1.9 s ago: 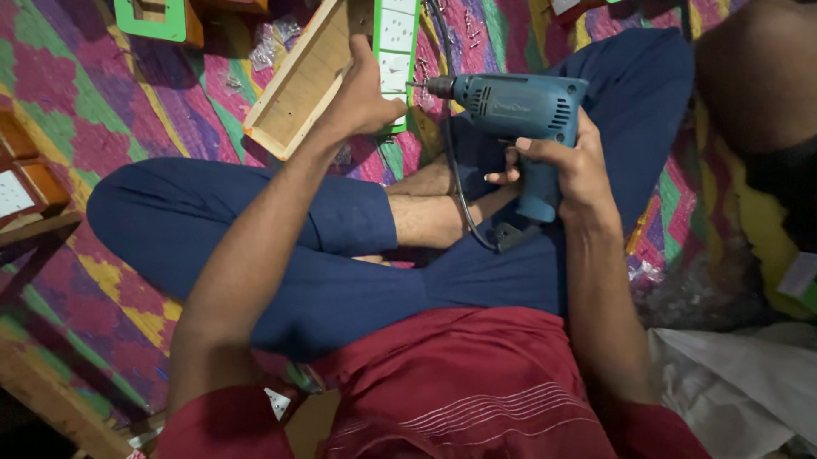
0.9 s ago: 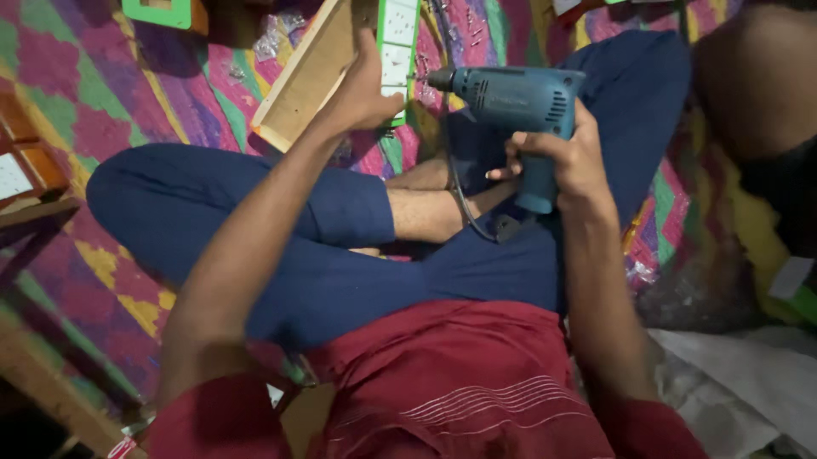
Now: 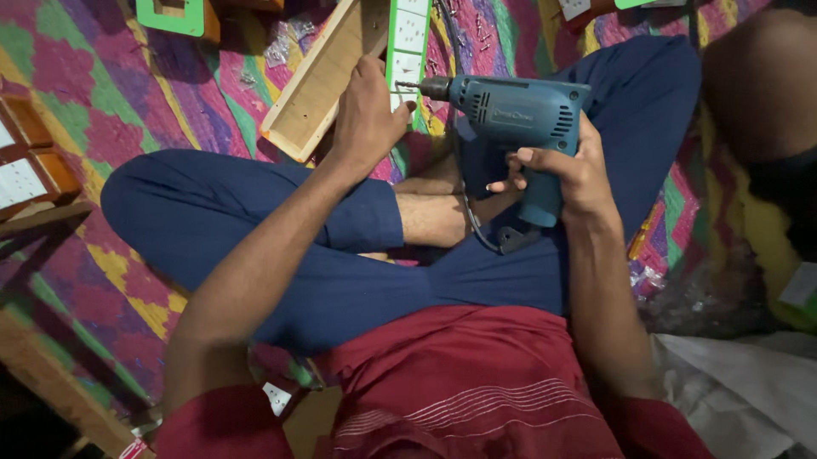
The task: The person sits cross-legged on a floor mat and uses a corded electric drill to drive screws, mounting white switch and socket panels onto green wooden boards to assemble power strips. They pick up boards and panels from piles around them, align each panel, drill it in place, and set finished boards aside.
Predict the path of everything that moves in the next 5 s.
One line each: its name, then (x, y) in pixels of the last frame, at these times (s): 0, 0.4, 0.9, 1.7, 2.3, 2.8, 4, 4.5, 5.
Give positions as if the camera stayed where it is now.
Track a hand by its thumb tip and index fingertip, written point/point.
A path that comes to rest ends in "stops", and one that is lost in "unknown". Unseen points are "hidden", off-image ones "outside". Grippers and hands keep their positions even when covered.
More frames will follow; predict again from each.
blue corded electric drill: (523, 120) (515, 122) (505, 129) (534, 148) stops
green board with white sockets: (408, 51) (407, 52) (397, 60) (401, 66) (402, 65) (401, 65) (412, 70) stops
left hand: (406, 103)/(381, 71) (403, 103)/(374, 72) (400, 104)/(367, 69) (405, 101)/(378, 73) (406, 101)/(379, 77) (402, 100)/(377, 75) (407, 121)/(391, 66) stops
right hand: (525, 153)/(527, 110) (512, 158)/(522, 110) (501, 163)/(515, 115) (533, 178)/(538, 137) (531, 174)/(535, 135) (523, 173)/(535, 135) (541, 177)/(539, 139) stops

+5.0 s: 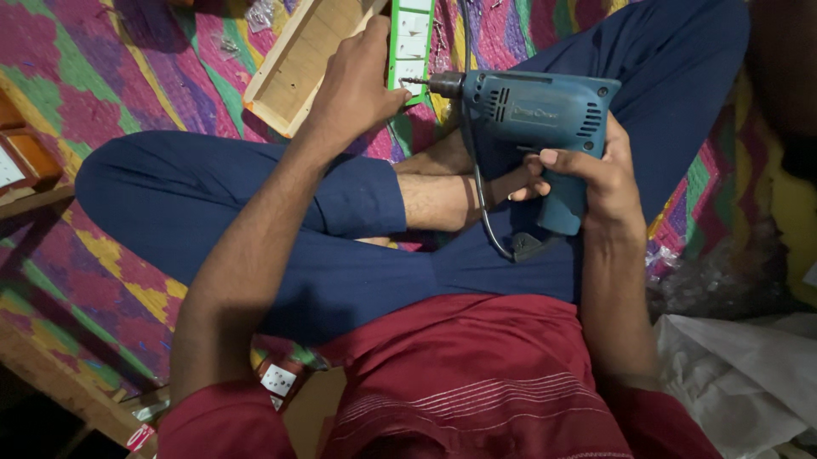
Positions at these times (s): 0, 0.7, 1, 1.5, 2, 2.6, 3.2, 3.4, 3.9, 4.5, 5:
blue corded electric drill: (543, 117) (532, 122) (531, 121) (530, 119) (532, 112) (525, 126) (519, 125) (519, 124) (528, 134) (571, 83) (557, 102)
green board with white sockets: (411, 32) (411, 28) (410, 31) (410, 30) (413, 7) outside (414, 3) (414, 4) outside outside outside
left hand: (404, 85)/(386, 36) (396, 90)/(387, 39) (395, 87)/(387, 35) (390, 85)/(381, 37) (394, 83)/(380, 37) (390, 83)/(383, 40) (386, 82)/(381, 39) (386, 82)/(382, 38) (405, 72)/(391, 22) (433, 9)/outside outside
right hand: (548, 154)/(549, 113) (528, 161)/(536, 111) (526, 161)/(538, 115) (530, 151)/(533, 114) (543, 132)/(538, 105) (530, 150)/(543, 107) (520, 155)/(537, 108) (520, 155)/(537, 108) (536, 152)/(539, 122) (574, 91)/(571, 76) (594, 104)/(738, 63)

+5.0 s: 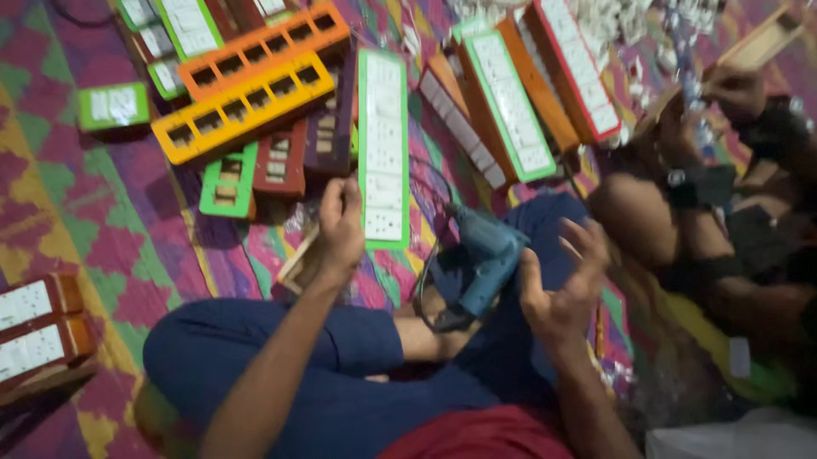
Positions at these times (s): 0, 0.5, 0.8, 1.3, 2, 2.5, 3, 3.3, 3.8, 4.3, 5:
green board with white sockets: (383, 147) (412, 147) (413, 156) (426, 162) (442, 169) (441, 165) (435, 166) (438, 167) (446, 172) (487, 226) (487, 237)
left hand: (354, 185)/(364, 193) (377, 199)/(392, 201) (384, 200)/(395, 205) (390, 202)/(403, 204) (405, 212)/(414, 218) (405, 210)/(413, 216) (403, 211)/(412, 213) (408, 211)/(410, 219) (422, 221)/(414, 226) (456, 270)/(450, 258) (443, 264)/(436, 263)
right hand: (515, 255)/(573, 226) (405, 265)/(406, 222) (409, 268)/(418, 223) (404, 272)/(428, 217) (413, 280)/(436, 212) (412, 278)/(445, 190) (411, 279)/(431, 208) (412, 280)/(442, 188) (426, 266)/(466, 171) (484, 185)/(533, 127) (556, 161)/(553, 151)

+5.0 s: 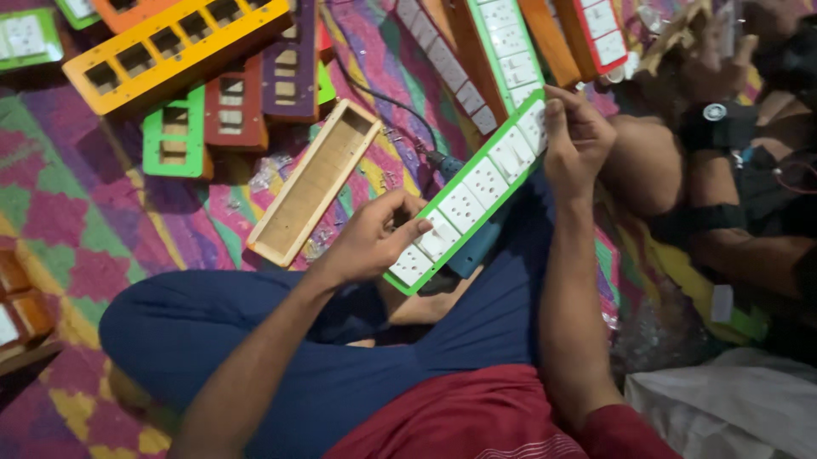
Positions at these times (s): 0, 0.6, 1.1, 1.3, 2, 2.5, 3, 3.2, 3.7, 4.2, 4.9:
green board with white sockets: (475, 191) (342, 154) (328, 168) (325, 172) (325, 168) (330, 173) (210, 136) (36, 136) outside outside outside
long wooden box: (314, 182) (314, 182) hidden hidden hidden (328, 198) (224, 177) (20, 192) outside outside outside
green board with white sockets: (508, 45) (508, 45) (508, 45) (508, 45) (508, 45) (508, 45) (508, 45) (508, 45) hidden hidden (485, 25)
long wooden box: (475, 51) (475, 51) (475, 51) (475, 51) (475, 51) (475, 51) (475, 51) hidden hidden hidden (454, 43)
left hand: (427, 223)/(419, 221) (357, 194)/(321, 146) (340, 200)/(311, 163) (343, 208)/(309, 170) (332, 188)/(295, 156) (333, 178)/(337, 162) (199, 121)/(197, 112) (149, 84)/(34, 57) (214, 99)/(183, 59) (190, 94)/(125, 46) (190, 107)/(181, 99)
right hand: (554, 101)/(551, 88) (483, 111)/(485, 98) (493, 112)/(486, 112) (492, 113)/(486, 113) (484, 116)/(479, 117) (420, 183)/(430, 146) (301, 144)/(286, 139) (75, 149)/(71, 152) outside outside (481, 90)/(515, 68)

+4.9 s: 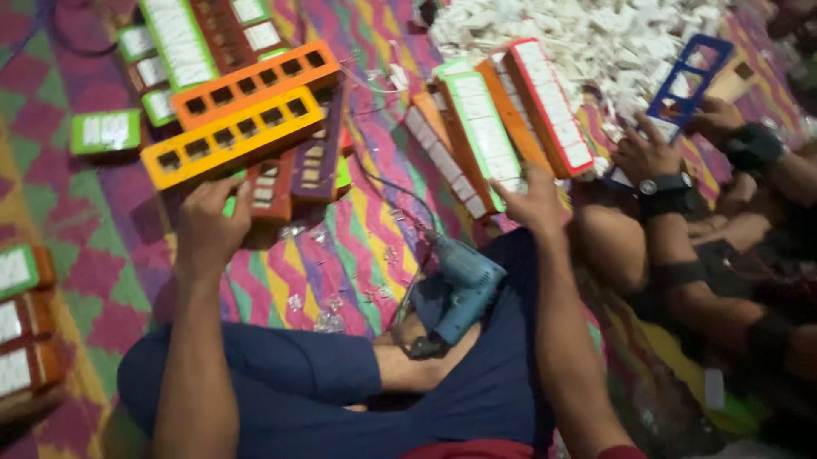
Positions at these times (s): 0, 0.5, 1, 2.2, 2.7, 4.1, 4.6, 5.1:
blue corded electric drill: (465, 280) (465, 280) (465, 280) (458, 264) (460, 259) (439, 295) (441, 289) (409, 300)
green board with white sockets: (485, 134) (452, 138) (356, 260) (305, 247) (332, 214) (336, 243) (339, 239) (338, 248)
long wooden box: (460, 147) (445, 153) hidden hidden (260, 281) stops
left hand: (245, 186)/(239, 180) (259, 196)/(244, 177) (364, 285)/(366, 226) (351, 242)/(323, 194) (364, 219)/(318, 180) (310, 205)/(326, 200) (313, 209)/(327, 201) (299, 204)/(316, 218)
right hand: (482, 182)/(510, 166) (474, 199)/(504, 157) (400, 281)/(383, 221) (449, 262)/(468, 250) (447, 256)/(449, 245) (437, 328)/(445, 289) (437, 323)/(448, 287) (415, 332)/(433, 269)

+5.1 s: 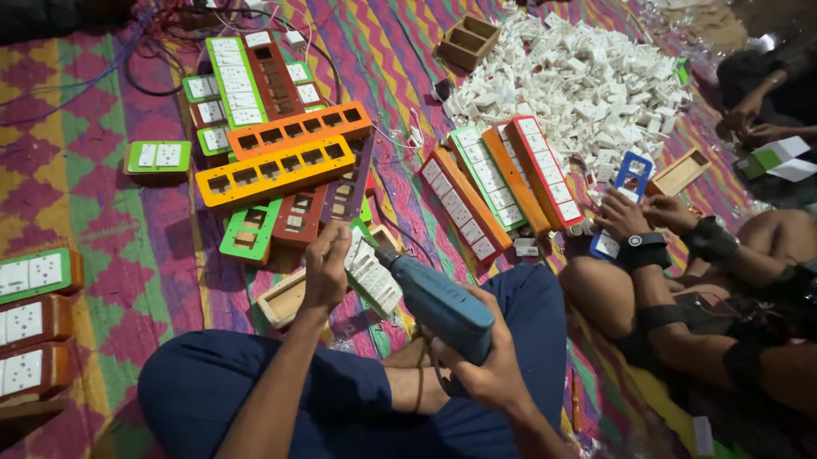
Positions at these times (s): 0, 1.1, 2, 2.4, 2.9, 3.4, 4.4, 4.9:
blue corded electric drill: (442, 310) (473, 319) (469, 325) (469, 327) (468, 319) stops
green board with white sockets: (370, 270) (389, 275) (391, 275) (393, 275) (374, 272) (377, 273) (381, 274) (392, 265)
left hand: (344, 228)/(353, 242) (370, 245)/(372, 252) (376, 247)/(378, 252) (379, 248)/(379, 255) (366, 227)/(379, 234) (370, 231)/(384, 243) (371, 233)/(386, 227) (371, 239)/(376, 241)
right hand: (440, 346)/(459, 289) (465, 355)/(467, 323) (456, 361)/(475, 313) (458, 366)/(478, 313) (464, 354)/(475, 321) (460, 348)/(472, 316) (459, 348)/(478, 304) (461, 352)/(470, 319)

